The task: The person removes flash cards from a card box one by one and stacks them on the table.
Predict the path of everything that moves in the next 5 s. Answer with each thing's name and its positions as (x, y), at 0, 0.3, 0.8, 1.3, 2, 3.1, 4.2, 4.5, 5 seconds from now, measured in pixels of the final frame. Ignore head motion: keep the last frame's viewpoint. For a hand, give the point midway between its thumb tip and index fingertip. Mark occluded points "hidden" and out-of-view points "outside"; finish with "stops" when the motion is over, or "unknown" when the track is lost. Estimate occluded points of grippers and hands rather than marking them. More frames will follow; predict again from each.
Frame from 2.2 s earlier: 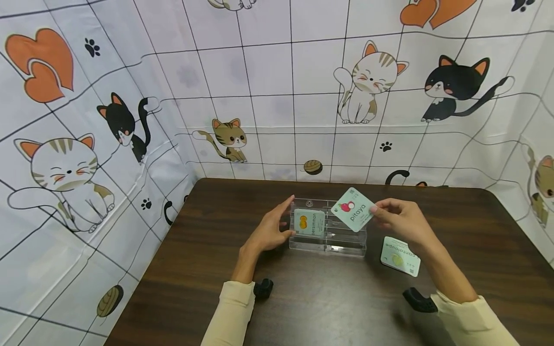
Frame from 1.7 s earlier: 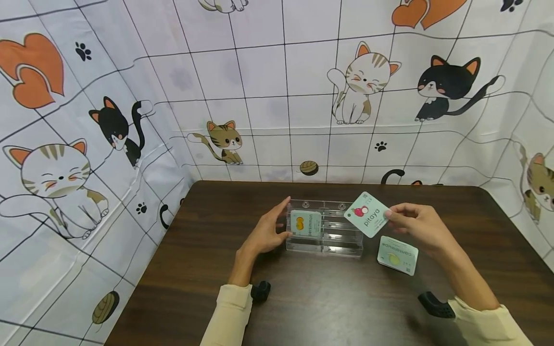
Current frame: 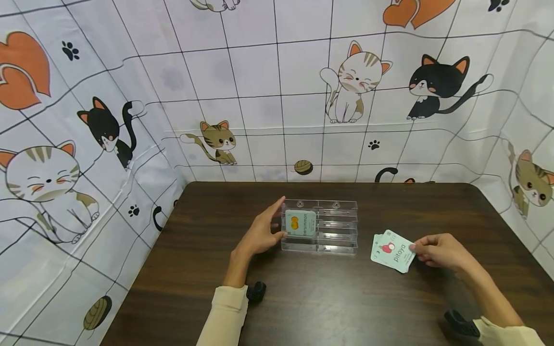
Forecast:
right hand: (415, 248) (412, 250) (412, 249) (411, 248) (403, 238) (362, 221) (324, 216) (319, 216) (315, 218)

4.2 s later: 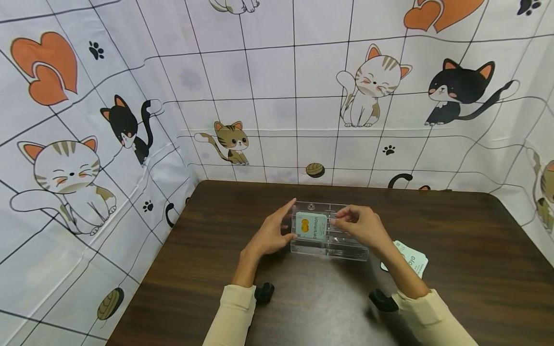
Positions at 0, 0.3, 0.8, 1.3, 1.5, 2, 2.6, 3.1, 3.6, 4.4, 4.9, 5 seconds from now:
green persimmon flash card: (311, 226) (311, 226) (311, 226) (312, 225) (312, 226) (315, 218) (329, 211) (351, 214) (379, 222) (405, 241) (408, 253) (408, 254)
right hand: (336, 220) (331, 220) (327, 222) (327, 221) (327, 220) (332, 216) (346, 212) (368, 215) (395, 224) (420, 244) (424, 254) (424, 255)

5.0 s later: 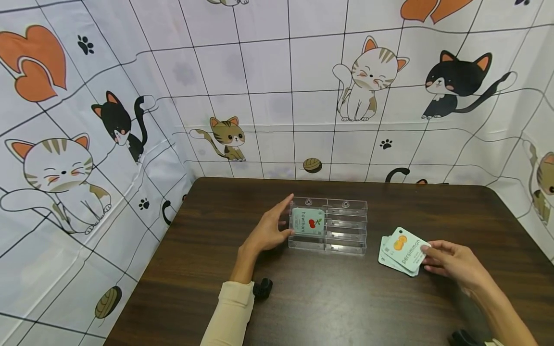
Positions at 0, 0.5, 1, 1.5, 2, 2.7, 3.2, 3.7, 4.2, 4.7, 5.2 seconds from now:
right hand: (421, 249) (421, 248) (420, 249) (413, 241) (395, 228) (364, 218) (347, 215) (332, 215) (324, 215) (323, 215) (328, 209)

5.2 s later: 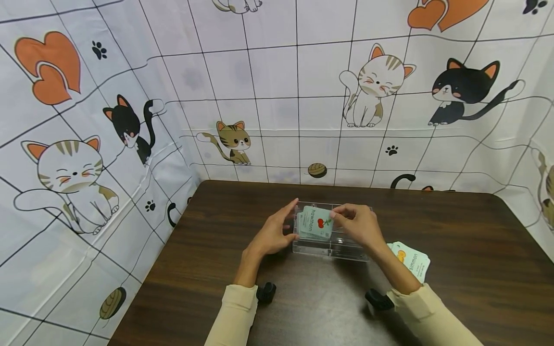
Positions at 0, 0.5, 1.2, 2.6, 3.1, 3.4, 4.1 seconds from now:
green hawthorn flash card: (317, 222) (331, 216) (354, 214) (413, 256) (412, 257) stops
right hand: (334, 214) (348, 209) (373, 207) (433, 249) (433, 250) (432, 252) (421, 241)

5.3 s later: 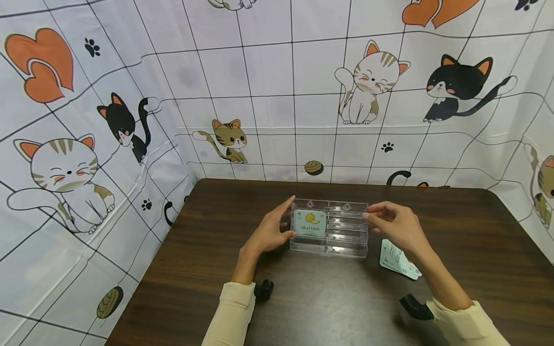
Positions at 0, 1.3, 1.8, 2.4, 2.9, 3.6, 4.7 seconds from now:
green durian flash card: (310, 224) (310, 223) (312, 222) (315, 216) (318, 213) (341, 209) (374, 217)
right hand: (367, 213) (326, 217) (328, 216) (332, 213) (337, 209) (361, 207) (393, 211)

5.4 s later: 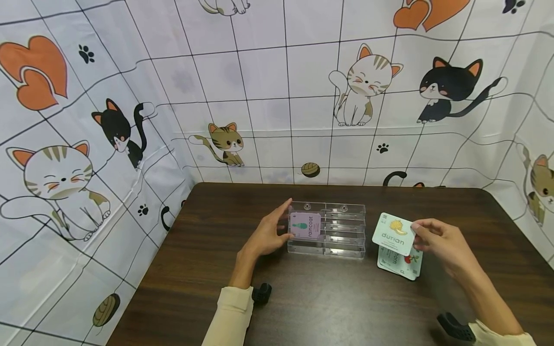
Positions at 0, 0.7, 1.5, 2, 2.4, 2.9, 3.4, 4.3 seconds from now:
green durian flash card: (394, 234) (402, 249) (400, 256) (399, 257) (395, 259) stops
right hand: (413, 227) (422, 240) (420, 246) (417, 240) (404, 230) (377, 220) (348, 215) (324, 215)

